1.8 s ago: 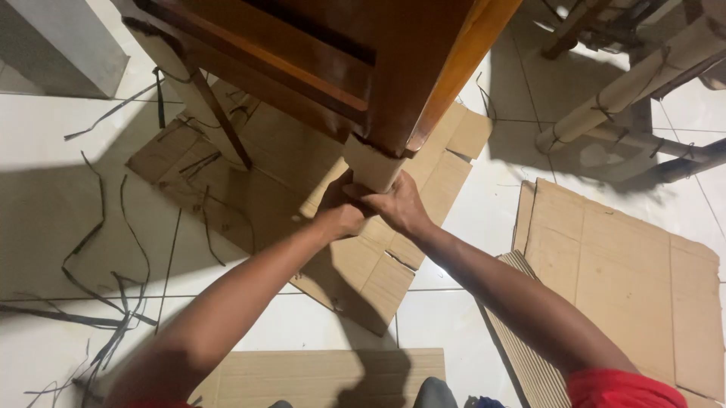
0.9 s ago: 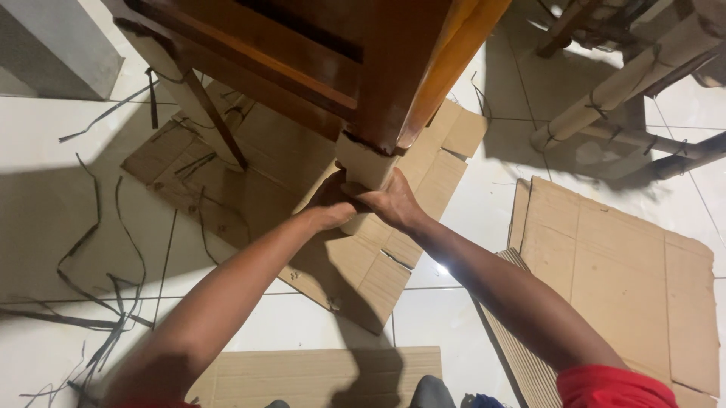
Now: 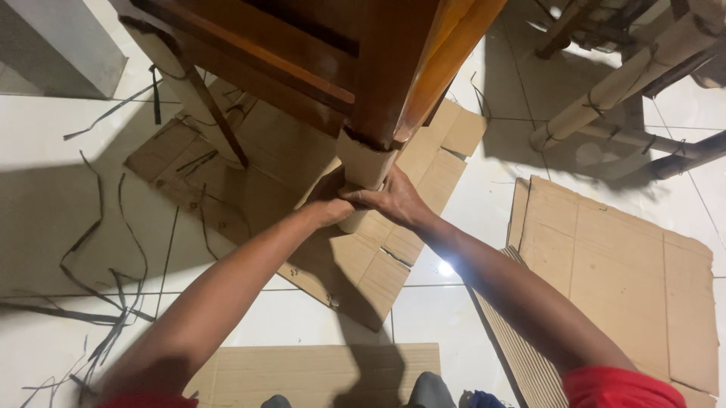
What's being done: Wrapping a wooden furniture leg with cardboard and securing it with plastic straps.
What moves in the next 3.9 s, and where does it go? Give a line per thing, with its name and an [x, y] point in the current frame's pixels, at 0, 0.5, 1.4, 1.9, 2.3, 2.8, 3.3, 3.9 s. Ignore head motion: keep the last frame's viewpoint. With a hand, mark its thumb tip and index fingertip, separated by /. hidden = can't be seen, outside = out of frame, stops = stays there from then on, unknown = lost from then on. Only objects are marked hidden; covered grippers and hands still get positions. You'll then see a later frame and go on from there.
cardboard leg wrap: [364, 173] [366, 178] [368, 192] [368, 192] [368, 192] [368, 192] [368, 192] [367, 174]
thin black plastic strap: [238, 211] [238, 211] hidden hidden [227, 274] [350, 289] [360, 257] [404, 213]
left hand: [350, 212]/[349, 213] [359, 212]/[348, 184] [269, 233]/[266, 238] [258, 287]/[251, 264] [263, 283]/[259, 269] [359, 319]/[363, 307] [362, 310]/[366, 305] [379, 200]/[350, 182]
right hand: [345, 203]/[351, 167] [356, 206]/[372, 181] [390, 248]/[397, 239] [374, 297]/[381, 291] [369, 298]/[375, 289] [352, 271]/[352, 256] [384, 247]/[383, 260] [404, 176]/[392, 169]

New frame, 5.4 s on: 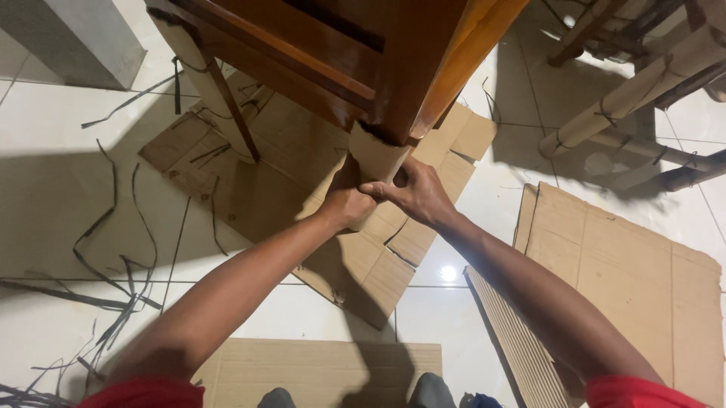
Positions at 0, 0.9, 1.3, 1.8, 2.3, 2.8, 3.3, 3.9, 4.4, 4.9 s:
thin black plastic strap: [402, 202] [387, 185] [377, 180] [378, 179] [371, 180] [376, 184] [384, 186] [373, 201] [371, 188] [369, 187]
left hand: [389, 187]/[372, 163] [357, 195]/[349, 205] [348, 195]/[344, 199] [356, 160]/[354, 159] [353, 187]/[343, 206] [369, 188]/[369, 188] [379, 194]/[379, 191] [377, 204]/[380, 201] [379, 206]/[379, 207] [374, 212]/[379, 212]
right hand: [355, 191]/[386, 183] [371, 186]/[379, 181] [372, 187]/[374, 174] [374, 188]/[373, 173] [368, 187]/[375, 180] [377, 187]/[395, 162] [391, 192]/[387, 194] [370, 233]/[368, 234] [371, 193]/[371, 184] [372, 191]/[372, 182]

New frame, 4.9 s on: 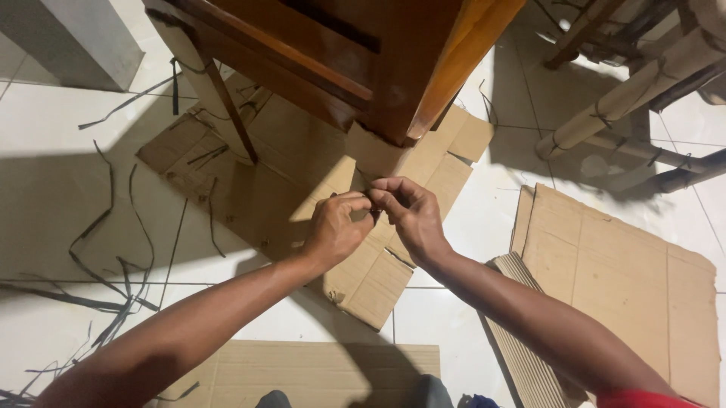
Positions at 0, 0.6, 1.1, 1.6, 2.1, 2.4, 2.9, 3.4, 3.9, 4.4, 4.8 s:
thin black plastic strap: [370, 190] [372, 201] [381, 198] [380, 201] [380, 197] stops
left hand: [374, 215]/[380, 215] [367, 197]/[368, 196] [374, 200]/[372, 200] [377, 195]/[377, 204] [375, 200]/[373, 203] [372, 197]/[371, 201] [373, 207]/[374, 205] [367, 192]/[369, 192] [373, 193]/[370, 191] [373, 185]/[378, 191] [368, 179]/[376, 187]
right hand: [373, 194]/[373, 185] [383, 209]/[374, 208] [399, 214]/[389, 209] [397, 224]/[390, 220] [390, 210]/[393, 195] [387, 205]/[384, 203] [393, 206]/[388, 196] [388, 202]/[386, 199] [391, 194]/[389, 201] stops

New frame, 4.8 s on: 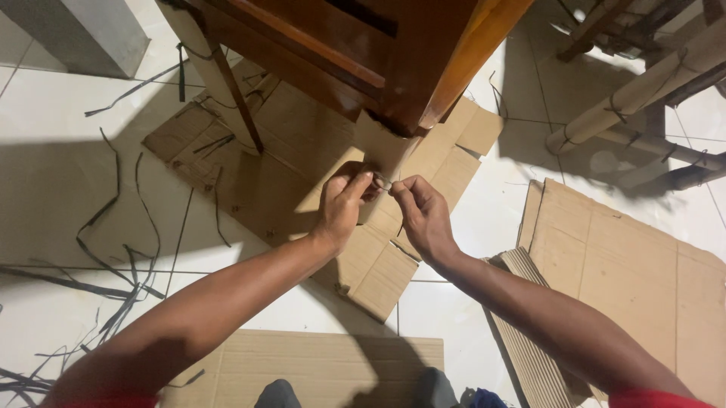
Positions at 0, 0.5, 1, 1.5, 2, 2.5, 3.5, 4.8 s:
left hand: [371, 172]/[379, 180] [375, 197]/[380, 181] [375, 198]/[374, 189] [356, 190]/[357, 187] [357, 189]/[362, 184] [377, 201]/[381, 198] [363, 201]/[372, 198] [376, 185]/[387, 176]
right hand: [395, 184]/[389, 194] [391, 193]/[388, 199] [391, 201]/[389, 194] [406, 181]/[403, 176] [408, 175]/[402, 174] [404, 175]/[400, 172] [411, 180]/[407, 174] [388, 190]/[387, 184]

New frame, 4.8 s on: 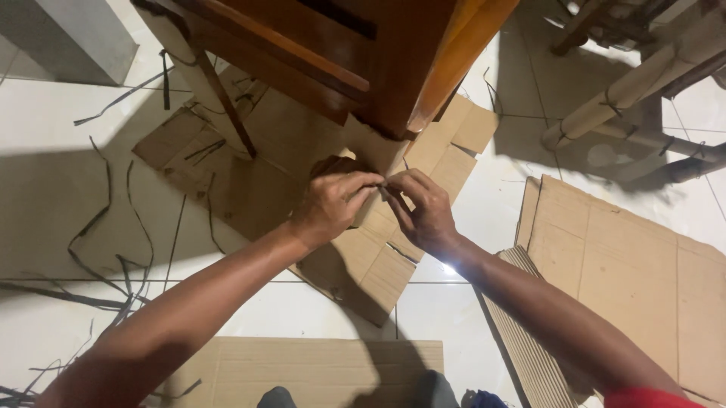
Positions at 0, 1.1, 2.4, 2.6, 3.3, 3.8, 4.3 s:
left hand: [372, 189]/[382, 179] [375, 187]/[375, 181] [379, 187]/[380, 179] [375, 185]/[376, 183] [368, 193]/[370, 185] [367, 187]/[349, 194] [365, 187]/[346, 199]
right hand: [383, 193]/[382, 188] [386, 189]/[394, 184] [383, 191]/[383, 185] [382, 194]/[380, 189] [377, 199]/[378, 194] [387, 196]/[385, 189] [404, 203]/[404, 200]

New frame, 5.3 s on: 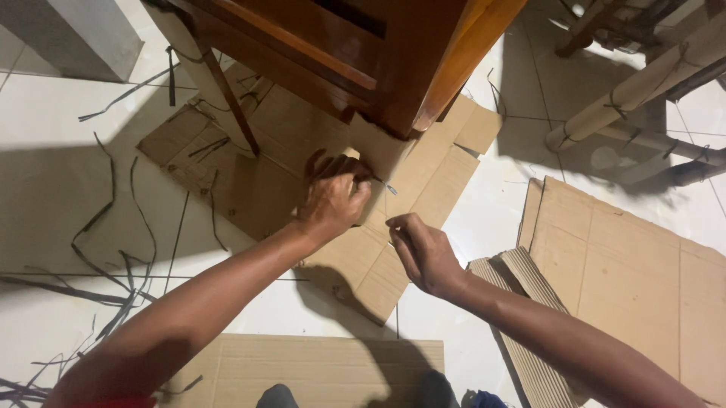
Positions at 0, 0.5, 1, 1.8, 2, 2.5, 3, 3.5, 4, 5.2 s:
cardboard leg wrap: [377, 164] [377, 164] [377, 164] [372, 170] [374, 171] [373, 171] [371, 170] [374, 168] [384, 178] [384, 178]
left hand: [365, 188]/[353, 192] [354, 204]/[349, 172] [356, 198]/[355, 175] [383, 205]/[347, 230] [378, 201]/[346, 227] [382, 209]/[356, 179] [373, 208]/[359, 186] [374, 210]/[357, 180] [294, 230]/[286, 223] [128, 297]/[130, 294]
right hand: [394, 235]/[389, 225] [390, 243]/[387, 234] [404, 189]/[396, 177] [374, 207]/[374, 214] [375, 206]/[379, 213] [375, 213]/[385, 199] [369, 208]/[380, 199] [369, 208]/[385, 200] [387, 262]/[390, 251] [345, 299]/[347, 295]

